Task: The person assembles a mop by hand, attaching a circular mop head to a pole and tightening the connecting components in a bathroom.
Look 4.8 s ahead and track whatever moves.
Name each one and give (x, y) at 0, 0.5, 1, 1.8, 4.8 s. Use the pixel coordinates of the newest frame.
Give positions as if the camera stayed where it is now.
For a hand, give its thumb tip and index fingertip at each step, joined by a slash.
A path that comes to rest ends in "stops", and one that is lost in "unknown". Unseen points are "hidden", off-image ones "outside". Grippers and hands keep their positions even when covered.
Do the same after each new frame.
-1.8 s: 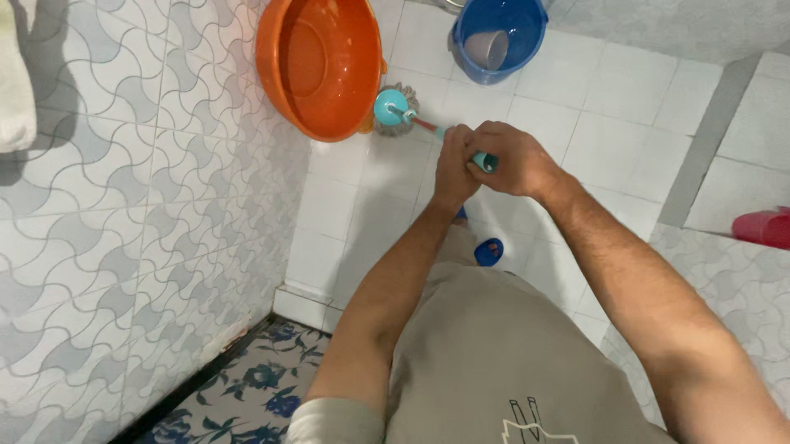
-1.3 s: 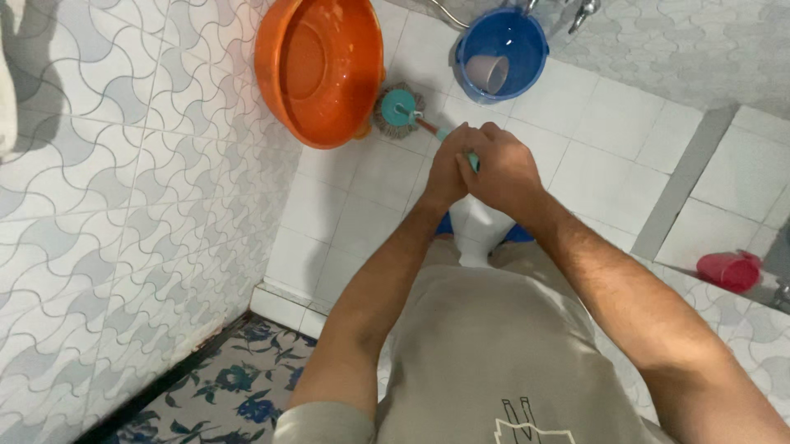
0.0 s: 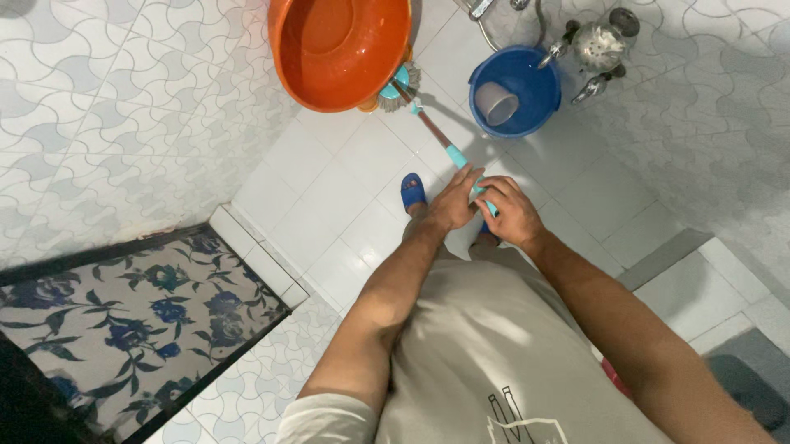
mop with teal handle and round head: (442, 139) (431, 136) (417, 131) (408, 124) (305, 69)
left hand: (474, 206)/(482, 169) (460, 184)/(462, 158) (443, 169)/(448, 142) (438, 155)/(441, 129) outside
right hand: (478, 204)/(480, 198) (455, 194)/(454, 184) (434, 174)/(432, 160) (423, 162)/(420, 151) unknown

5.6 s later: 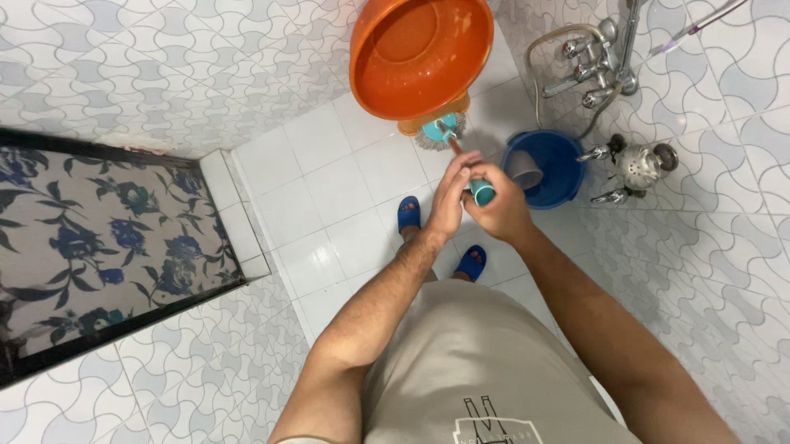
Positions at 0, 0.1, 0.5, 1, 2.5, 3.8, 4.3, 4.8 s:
mop with teal handle and round head: (458, 152) (462, 158) (461, 156) (457, 151) hidden (474, 161) stops
left hand: (465, 170)/(477, 152) (470, 179)/(483, 161) (494, 175)/(490, 146) (486, 147)/(477, 125) (474, 113)/(459, 118) (471, 122)/(458, 127) stops
right hand: (464, 194)/(471, 173) (467, 204)/(475, 180) (470, 181)/(474, 173) (460, 151)/(465, 148) (422, 137)/(424, 121) (413, 157)/(421, 134) stops

